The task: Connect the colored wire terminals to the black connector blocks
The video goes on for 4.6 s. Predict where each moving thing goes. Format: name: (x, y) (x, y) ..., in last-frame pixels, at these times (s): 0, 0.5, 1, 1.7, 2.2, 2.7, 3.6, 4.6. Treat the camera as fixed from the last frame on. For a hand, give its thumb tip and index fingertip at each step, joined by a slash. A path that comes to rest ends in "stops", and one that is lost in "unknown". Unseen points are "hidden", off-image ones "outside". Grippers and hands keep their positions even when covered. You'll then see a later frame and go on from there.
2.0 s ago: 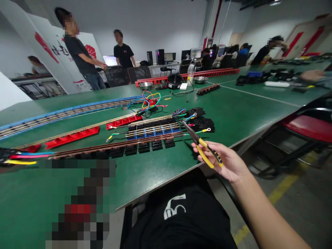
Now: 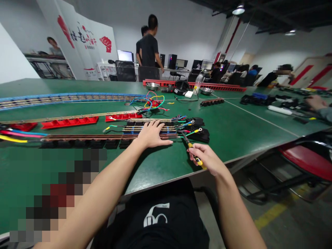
right hand: (187, 149)/(191, 156) (186, 148)/(190, 154) (185, 150)/(191, 157) (187, 148)/(191, 154) (181, 153)/(188, 156) (180, 159)/(185, 154) (198, 144)/(191, 147) (190, 138)/(188, 143)

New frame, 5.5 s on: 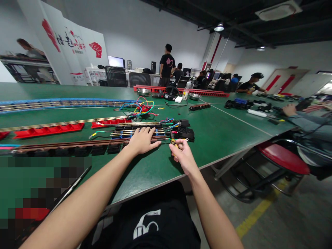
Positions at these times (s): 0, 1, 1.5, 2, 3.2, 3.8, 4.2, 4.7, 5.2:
yellow-handled needle-nose pliers: (174, 143) (172, 147) (179, 145) (181, 144) (175, 140) (172, 142) (172, 142) (176, 142) (176, 144)
right hand: (170, 145)/(175, 143) (167, 152)/(169, 140) (183, 139)/(179, 138) (180, 144)/(178, 139) (178, 142)/(173, 135) (171, 150)/(167, 140) (172, 150)/(168, 141) (175, 145)/(171, 137) (181, 138)/(177, 138)

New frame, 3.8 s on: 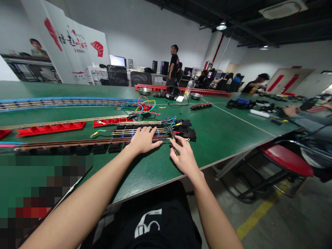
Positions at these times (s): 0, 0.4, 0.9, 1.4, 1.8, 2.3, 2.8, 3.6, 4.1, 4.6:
yellow-handled needle-nose pliers: (174, 142) (174, 142) (177, 142) (178, 143) (180, 141) (181, 135) (180, 131) (185, 123) (177, 114) (176, 127)
right hand: (173, 149)/(169, 140) (173, 150)/(169, 140) (177, 144)/(173, 136) (183, 137)/(178, 137) (178, 140)/(177, 136) (181, 138)/(179, 130) (179, 130)/(176, 130) (184, 121)/(186, 123) (174, 114)/(177, 113) (178, 125)/(175, 124)

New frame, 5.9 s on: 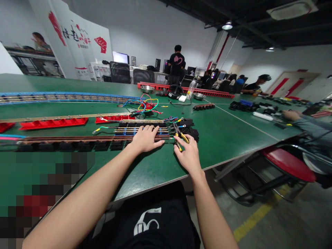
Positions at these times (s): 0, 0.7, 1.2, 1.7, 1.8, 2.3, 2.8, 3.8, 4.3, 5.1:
yellow-handled needle-nose pliers: (179, 137) (182, 134) (183, 134) (181, 137) (181, 137) (182, 137) (172, 132) (185, 144) (189, 153) (184, 152)
left hand: (164, 141)/(159, 128) (164, 141)/(159, 127) (164, 141)/(159, 128) (164, 141)/(159, 128) (165, 142)/(161, 127) (179, 141)/(175, 148) (171, 135)/(170, 142) (162, 130)/(158, 127) (163, 141)/(156, 127) (165, 139)/(156, 129)
right hand: (177, 146)/(174, 137) (185, 138)/(182, 131) (183, 136)/(182, 132) (189, 135)/(187, 133) (190, 135)/(187, 133) (194, 140)/(190, 134) (179, 141)/(175, 134) (182, 143)/(181, 144) (192, 149)/(187, 157) (180, 152)/(184, 158)

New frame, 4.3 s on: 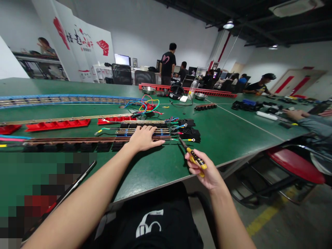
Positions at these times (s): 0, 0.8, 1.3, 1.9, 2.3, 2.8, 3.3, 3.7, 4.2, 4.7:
yellow-handled needle-nose pliers: (190, 154) (185, 153) (180, 149) (181, 149) (187, 152) (188, 154) (186, 147) (184, 147) (178, 145) (175, 146)
black connector block with colored wires: (189, 124) (189, 124) (189, 124) (189, 124) (189, 124) (189, 124) (189, 124) (189, 124) (195, 127) (190, 120)
right hand: (193, 150)/(188, 158) (181, 153)/(185, 159) (175, 159)/(182, 161) (177, 159)/(181, 161) (183, 155)/(180, 158) (191, 150)/(190, 155) (188, 140)/(186, 146) (186, 141)/(182, 145) (170, 150)/(177, 154) (166, 156)/(173, 155)

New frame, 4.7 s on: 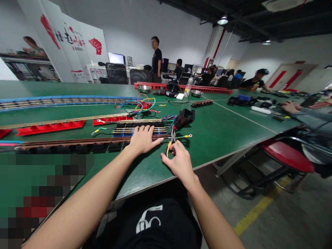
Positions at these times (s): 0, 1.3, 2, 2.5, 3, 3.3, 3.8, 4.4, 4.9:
yellow-handled needle-nose pliers: (172, 143) (183, 146) (178, 144) (174, 141) (177, 141) (176, 145) (174, 143) stops
left hand: (163, 138)/(155, 127) (163, 138)/(154, 127) (164, 138)/(154, 127) (164, 138)/(155, 128) (171, 150)/(167, 139) (175, 150)/(176, 145) (173, 142)/(174, 141) (166, 141)/(162, 138) (162, 139)/(163, 139)
right hand: (163, 154)/(170, 153) (185, 141)/(182, 148) (176, 143)/(179, 149) (172, 141)/(176, 143) (174, 142)/(181, 143) (176, 143)/(181, 145) (174, 140)/(172, 141) (170, 146)/(176, 142) (170, 151)/(176, 139)

